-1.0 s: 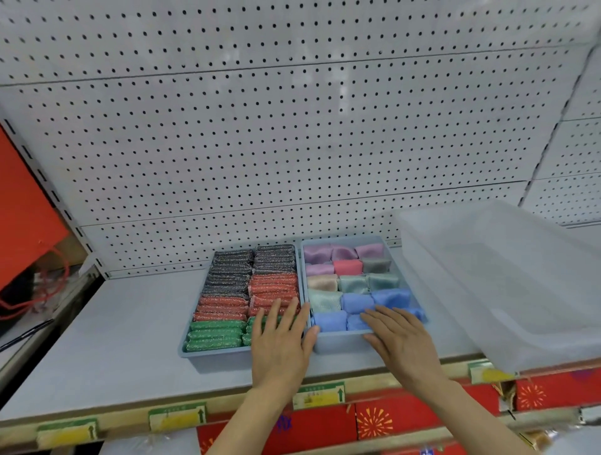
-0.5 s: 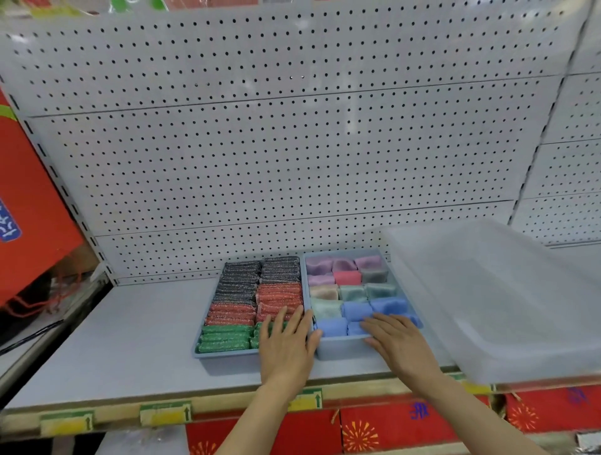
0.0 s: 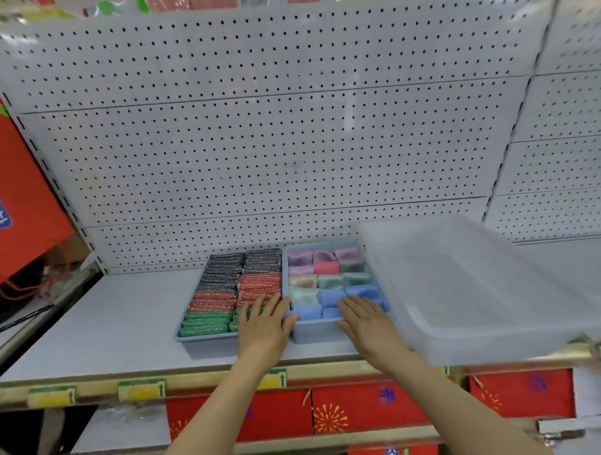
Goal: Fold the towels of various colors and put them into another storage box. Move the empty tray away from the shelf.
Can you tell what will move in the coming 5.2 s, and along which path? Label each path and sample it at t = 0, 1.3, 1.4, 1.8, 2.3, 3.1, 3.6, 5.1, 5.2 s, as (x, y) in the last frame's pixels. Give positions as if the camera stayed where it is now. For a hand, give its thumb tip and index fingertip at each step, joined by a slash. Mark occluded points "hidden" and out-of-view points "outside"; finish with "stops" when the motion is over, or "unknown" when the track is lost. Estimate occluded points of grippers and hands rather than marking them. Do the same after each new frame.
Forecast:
empty translucent white plastic tray: (470, 284) (432, 263) (387, 271) (199, 355) outside outside outside outside hidden
left hand: (294, 309)/(285, 294) (368, 324)/(341, 279) (324, 353)/(293, 307) outside unknown
right hand: (340, 316)/(343, 312) (598, 311)/outside (546, 319)/(559, 270) (330, 379)/(330, 325) outside/(35, 416) outside outside outside outside

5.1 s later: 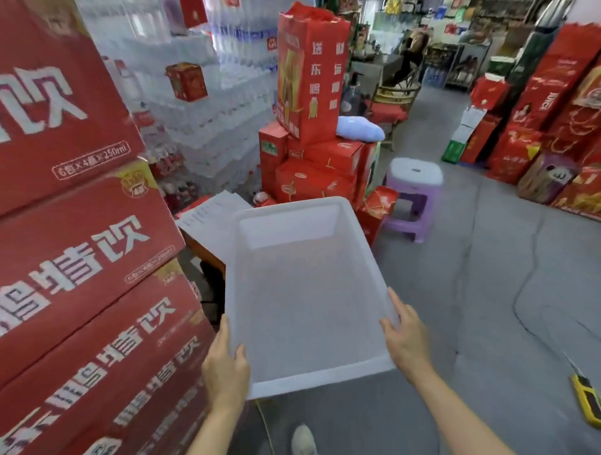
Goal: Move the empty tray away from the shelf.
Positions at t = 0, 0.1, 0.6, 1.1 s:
empty translucent white plastic tray: (302, 296) (297, 273) (272, 229) (275, 222)
left hand: (242, 348)/(223, 315) (244, 323)/(225, 295) (245, 275)/(224, 258) (256, 262)/(234, 254)
right hand: (385, 319)/(391, 285) (373, 288)/(376, 259) (326, 228)/(324, 209) (325, 220)/(320, 203)

